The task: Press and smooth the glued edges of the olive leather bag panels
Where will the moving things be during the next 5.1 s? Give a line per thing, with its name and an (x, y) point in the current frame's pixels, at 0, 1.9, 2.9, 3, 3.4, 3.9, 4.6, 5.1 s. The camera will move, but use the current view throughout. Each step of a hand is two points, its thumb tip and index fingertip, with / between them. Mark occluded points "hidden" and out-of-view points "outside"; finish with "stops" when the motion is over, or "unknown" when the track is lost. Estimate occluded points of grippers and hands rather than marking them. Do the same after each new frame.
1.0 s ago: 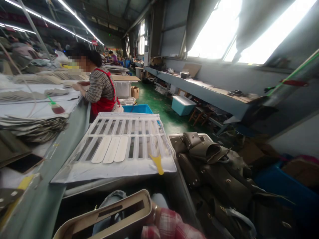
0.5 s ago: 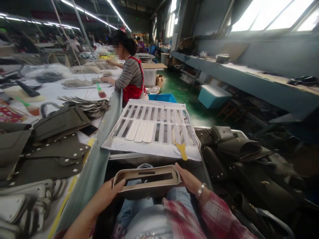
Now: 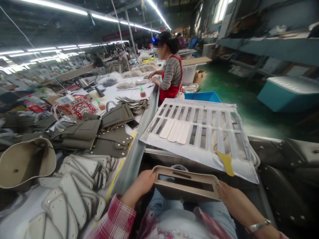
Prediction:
olive leather bag body: (185, 186) hidden hidden hidden (191, 196) (191, 196) (185, 192) (173, 192)
cream oblong base panel with olive divider: (183, 133) (187, 131) (189, 116) (187, 118) (200, 140) (203, 158) (201, 169) (181, 177)
left hand: (154, 172)/(155, 180) (181, 160)/(182, 148) (189, 140)/(181, 117) unknown

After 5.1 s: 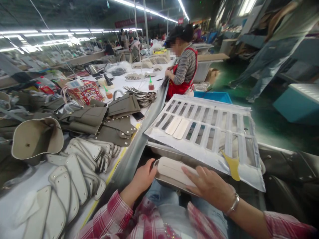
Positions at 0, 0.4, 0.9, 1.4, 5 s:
olive leather bag body: (172, 185) (171, 184) (173, 175) (186, 177) (188, 179)
cream oblong base panel with olive divider: (179, 173) (177, 177) (175, 174) (192, 180) (186, 178)
left hand: (155, 166)/(154, 159) (152, 166)/(155, 155) (158, 168)/(158, 170) (182, 180)/(191, 176) (161, 166)/(154, 174)
right hand: (189, 185)/(182, 168) (187, 193)/(179, 172) (183, 190)/(176, 167) (219, 179)/(211, 172) unknown

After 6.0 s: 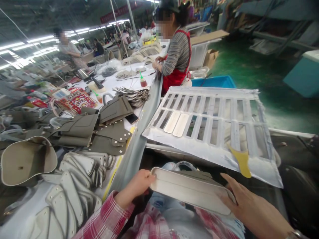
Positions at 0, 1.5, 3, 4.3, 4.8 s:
olive leather bag body: (192, 189) (189, 188) (186, 183) (192, 183) (193, 188)
cream oblong base panel with olive divider: (192, 191) (187, 190) (184, 188) (191, 187) (192, 190)
left hand: (155, 173)/(151, 181) (182, 200)/(184, 185) (212, 210)/(221, 198) (216, 205)/(223, 197) (218, 209)/(213, 200)

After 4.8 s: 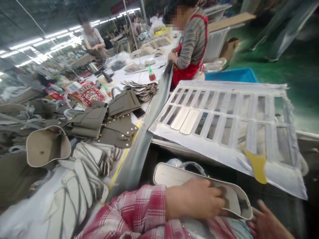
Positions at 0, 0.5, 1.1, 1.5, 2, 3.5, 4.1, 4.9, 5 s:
olive leather bag body: (200, 188) (194, 186) (192, 187) (194, 193) (194, 193) (199, 187) (199, 188) (192, 184) (192, 184)
cream oblong base panel with olive divider: (199, 190) (194, 187) (192, 188) (194, 188) (194, 188) (199, 187) (199, 188) (192, 186) (192, 186)
left hand: (227, 214)/(223, 204) (225, 216)/(221, 206) (214, 214)/(214, 184) (156, 167)/(152, 173) (156, 166)/(153, 174) (158, 165)/(152, 172) (161, 169)/(155, 178) (160, 172)/(154, 179) (159, 172)/(154, 179)

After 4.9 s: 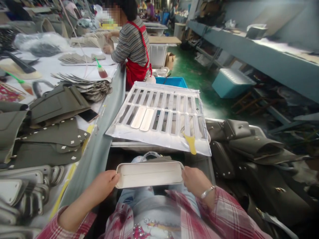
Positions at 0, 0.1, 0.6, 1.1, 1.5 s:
left hand: (119, 174)/(113, 184) (119, 174)/(114, 184) (119, 173)/(115, 182) (119, 174)/(114, 184) (111, 164)/(116, 181)
right hand: (184, 171)/(184, 178) (183, 169)/(184, 179) (181, 164)/(180, 166) (181, 165)/(184, 173) (183, 176)/(183, 180)

